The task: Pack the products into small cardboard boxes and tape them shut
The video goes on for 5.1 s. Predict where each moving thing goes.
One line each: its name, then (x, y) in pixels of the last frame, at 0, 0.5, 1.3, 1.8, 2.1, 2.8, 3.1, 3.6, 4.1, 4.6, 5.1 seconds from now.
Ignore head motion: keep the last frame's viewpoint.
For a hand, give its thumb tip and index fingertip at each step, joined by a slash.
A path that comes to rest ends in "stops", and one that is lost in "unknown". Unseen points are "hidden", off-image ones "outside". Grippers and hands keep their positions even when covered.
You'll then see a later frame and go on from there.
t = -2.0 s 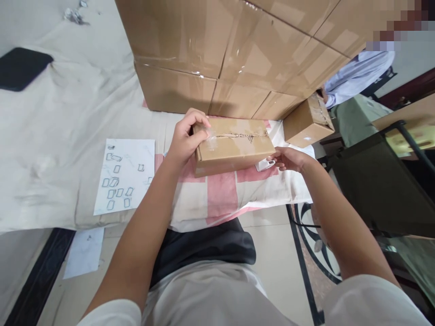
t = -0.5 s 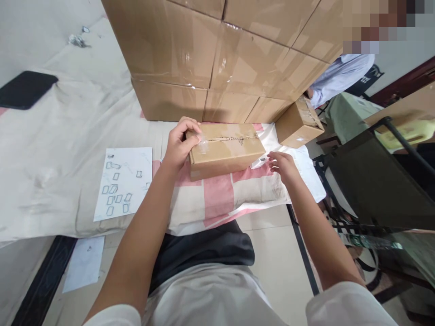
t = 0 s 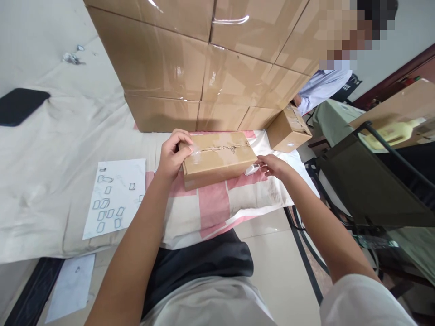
right hand: (254, 158)/(256, 163) (250, 162)/(256, 162) (257, 166)/(262, 171) (258, 166)/(263, 170) (257, 168)/(265, 173) (263, 171)/(271, 176) (263, 172)/(271, 179) (262, 170)/(269, 180) (261, 172)/(269, 180) (258, 175)/(266, 181) (266, 173)/(269, 184)

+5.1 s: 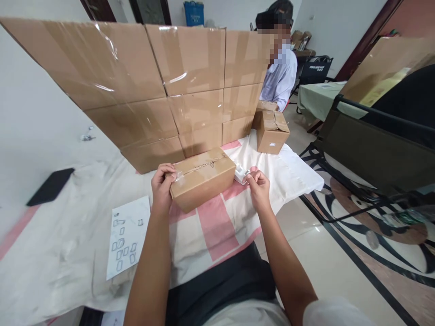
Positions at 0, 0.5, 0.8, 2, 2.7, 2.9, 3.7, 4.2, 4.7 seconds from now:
left hand: (175, 174)/(174, 174) (206, 189)/(209, 187) (217, 199)/(214, 204) (192, 212)/(191, 221) (174, 201)/(155, 198) (173, 186)/(159, 176) (181, 180)/(174, 163) (165, 168)/(162, 163) (156, 203)/(160, 202)
right hand: (247, 174)/(256, 183) (249, 199)/(245, 207) (236, 213)/(233, 221) (209, 225)/(208, 233) (205, 173)/(201, 169) (197, 173)/(197, 161) stops

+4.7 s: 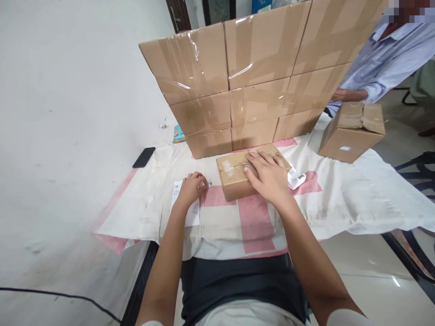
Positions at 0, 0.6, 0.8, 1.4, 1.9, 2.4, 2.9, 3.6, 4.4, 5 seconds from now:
small white label sticker: hidden hidden hidden hidden (185, 195) (186, 193) (308, 173) (283, 178) (287, 185) (284, 183)
left hand: (204, 186)/(207, 186) (183, 195)/(184, 196) (181, 199)/(182, 201) (180, 207)/(181, 206) (177, 206)/(176, 207) (176, 197)/(174, 195) (251, 178)/(250, 162) (242, 180)/(244, 164) stops
right hand: (248, 167)/(246, 157) (248, 167)/(246, 157) (232, 184)/(222, 175) (191, 195)/(177, 189) (190, 194)/(183, 194) (187, 193)/(193, 197) (308, 174)/(304, 183) (284, 177)/(285, 186) (291, 177)/(289, 192) (286, 178)/(287, 191)

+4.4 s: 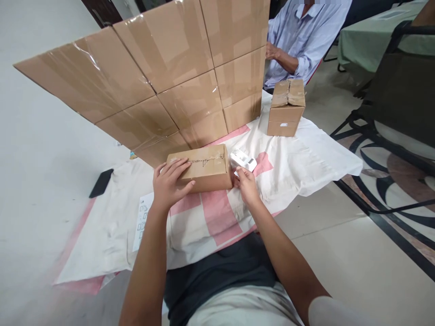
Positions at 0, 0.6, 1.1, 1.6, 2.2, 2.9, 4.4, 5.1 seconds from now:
long cardboard box: (200, 168) (201, 169) (200, 169) (200, 169) (200, 168) (205, 174) (309, 127) (304, 110)
left hand: (193, 179)/(192, 164) (193, 179)/(191, 164) (193, 179)/(191, 164) (193, 179)/(191, 164) (193, 178)/(190, 164) (168, 177)/(169, 166) (201, 186)/(204, 182) (204, 186)/(206, 182)
right hand: (235, 165)/(241, 178) (231, 167)/(239, 178) (230, 165)/(237, 177) (229, 169)/(232, 174) (232, 177)/(226, 166) (221, 193)/(225, 154) (287, 151)/(329, 139) (290, 134)/(327, 118)

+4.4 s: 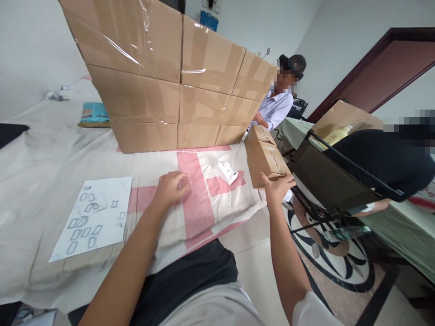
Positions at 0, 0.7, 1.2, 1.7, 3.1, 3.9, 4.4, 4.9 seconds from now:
long cardboard box: (268, 163) (266, 151) (264, 156) stops
small cardboard box with worn flaps: hidden hidden (75, 85) (107, 87) (178, 179) (176, 185) (179, 189) (184, 184)
blue and white snack packet: (94, 114) (94, 114) (94, 114) hidden (185, 152) (178, 183) hidden hidden
left hand: (188, 183)/(189, 181) (191, 184)/(193, 181) (91, 138)/(87, 133) unknown
right hand: (262, 173)/(285, 173) (263, 162)/(283, 160) (185, 138)/(188, 119) (78, 93)/(100, 79) (209, 195)/(195, 199) (233, 168)/(232, 166) (231, 172)/(231, 170) (232, 171)/(232, 166)

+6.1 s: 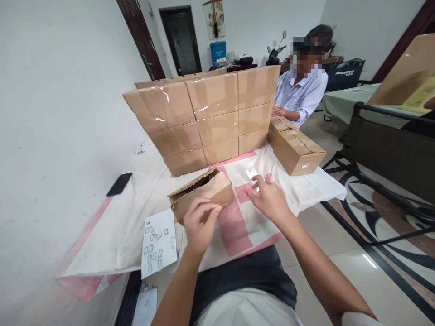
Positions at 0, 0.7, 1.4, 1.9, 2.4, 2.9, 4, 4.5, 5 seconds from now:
small cardboard box with worn flaps: (202, 195) (196, 194) (198, 192) (195, 191) (198, 189) (198, 189) (196, 191) (216, 202) (338, 190)
white sheet of labels: (159, 242) (159, 242) (159, 242) (158, 239) (163, 226) (163, 223) (183, 220) stops
small white label sticker: hidden hidden hidden hidden hidden hidden (219, 196) (237, 215) hidden
left hand: (217, 204)/(220, 207) (182, 187)/(177, 190) (186, 191)/(178, 181) (164, 227)/(165, 222) (160, 215)/(161, 218) (154, 217)/(155, 221) (177, 183)/(177, 177) (196, 180)/(197, 173) (323, 162)/(324, 164)
right hand: (242, 191)/(244, 182) (196, 198)/(194, 182) (196, 198)/(195, 182) (196, 196)/(196, 181) (191, 210)/(185, 200) (164, 242)/(164, 225) (220, 196)/(222, 200) (239, 215)/(232, 199) (344, 215)/(375, 198)

